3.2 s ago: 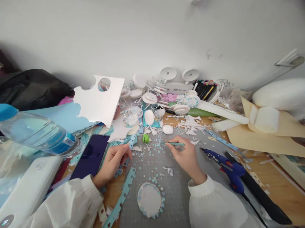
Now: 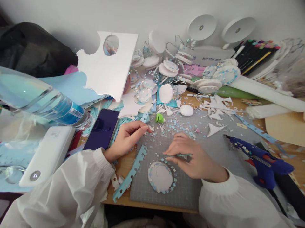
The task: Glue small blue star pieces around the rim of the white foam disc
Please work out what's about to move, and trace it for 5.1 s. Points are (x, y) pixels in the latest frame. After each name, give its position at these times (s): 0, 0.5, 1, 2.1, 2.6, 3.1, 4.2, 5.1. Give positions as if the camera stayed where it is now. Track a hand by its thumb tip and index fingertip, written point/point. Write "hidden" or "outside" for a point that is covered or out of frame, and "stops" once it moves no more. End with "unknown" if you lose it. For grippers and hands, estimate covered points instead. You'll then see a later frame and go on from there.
teal tweezers: (179, 156) (183, 139) (173, 131) (183, 126) (185, 134) (182, 137) (186, 142) (184, 161)
left hand: (148, 126)/(151, 133) (143, 123)/(150, 131) (147, 130)/(151, 129) (149, 134)/(151, 132) (151, 135)/(155, 130) (157, 142)/(158, 139) (155, 138)/(157, 138) (158, 140)/(155, 150)
right hand: (166, 157)/(167, 159) (170, 138)/(171, 139) (164, 130)/(164, 130) (173, 125)/(177, 128) (179, 132)/(185, 136) (177, 136)/(181, 139) (177, 142)/(184, 144) (172, 146)/(167, 154)

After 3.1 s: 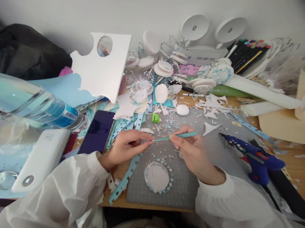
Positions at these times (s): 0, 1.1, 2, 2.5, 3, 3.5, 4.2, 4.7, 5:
teal tweezers: (176, 137) (180, 142) (177, 161) (135, 159) (133, 163) (135, 160) (140, 160) stops
blue hot glue gun: (255, 156) (255, 156) (255, 156) (255, 156) (258, 158) (267, 136) (194, 138) stops
left hand: (152, 142)/(153, 140) (150, 139)/(153, 138) (152, 141)/(150, 151) (147, 141)/(141, 152) (147, 146)/(136, 155) (149, 148)/(141, 157) (153, 150)/(138, 156) (152, 150)/(140, 158) (152, 150)/(141, 158)
right hand: (172, 136)/(176, 139) (171, 142)/(178, 144) (166, 147)/(161, 154) (199, 170)/(194, 165) (244, 164)/(256, 172) (220, 138)/(233, 149) (186, 144)/(193, 154) stops

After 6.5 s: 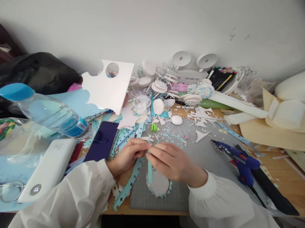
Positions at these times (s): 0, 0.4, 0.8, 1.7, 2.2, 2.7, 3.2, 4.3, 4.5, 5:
teal tweezers: (150, 166) (178, 139) (171, 145) (167, 146) (167, 145) stops
small blue star piece: hidden (161, 148) (159, 160) stops
left hand: (151, 144)/(134, 155) (152, 164)/(145, 169) stops
right hand: (153, 159)/(146, 157) (174, 142)/(174, 141) (168, 148)/(167, 148) (165, 147)/(164, 149) (164, 147)/(164, 149) (164, 148)/(164, 150) (164, 148)/(164, 150) stops

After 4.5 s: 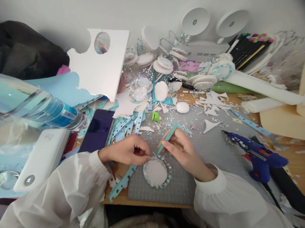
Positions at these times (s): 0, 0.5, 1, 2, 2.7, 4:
teal tweezers: (167, 139) (166, 137) (221, 119) (182, 129) (178, 140) (185, 135)
small blue star piece: hidden hidden hidden hidden (155, 142) (160, 134)
left hand: (150, 160)/(145, 164) (150, 159)/(144, 164) (151, 160)/(145, 164) (151, 154)/(138, 158) (152, 144)/(152, 142) (152, 142)/(150, 144)
right hand: (163, 141)/(165, 143) (164, 139)/(166, 141) (208, 118)/(217, 116) (173, 128)/(175, 130) (172, 141)/(177, 142) (181, 133)/(187, 135)

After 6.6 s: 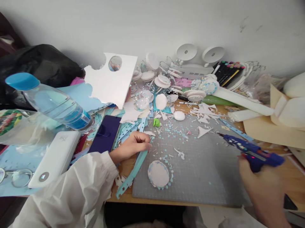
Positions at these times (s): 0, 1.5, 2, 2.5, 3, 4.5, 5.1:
teal tweezers: (141, 159) (144, 158) (144, 158) (146, 162) (147, 161) (171, 140) (170, 140)
blue hot glue gun: hidden (183, 136) (183, 137) (247, 155) (236, 153) stops
small blue star piece: hidden (156, 141) (155, 142) hidden hidden (160, 154) (159, 154)
left hand: (153, 146)/(143, 151) (154, 150)/(142, 151) (154, 150)/(141, 150) (155, 149)/(145, 153) (154, 144)/(144, 152) (155, 158)/(153, 161) (155, 158)/(153, 161)

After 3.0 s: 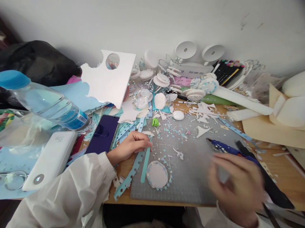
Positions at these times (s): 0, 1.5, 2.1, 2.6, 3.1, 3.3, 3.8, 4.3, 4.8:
teal tweezers: (146, 162) (170, 141) (169, 140) (167, 141) (167, 140) (171, 136) (200, 123) (175, 139) (209, 122)
left hand: (153, 144)/(142, 153) (153, 159)/(152, 162) (154, 159)/(151, 162) (154, 159)/(151, 162) (153, 158)/(152, 161) (154, 158)/(152, 162) (155, 152)/(144, 156) (154, 144)/(156, 138) (147, 129)/(146, 136)

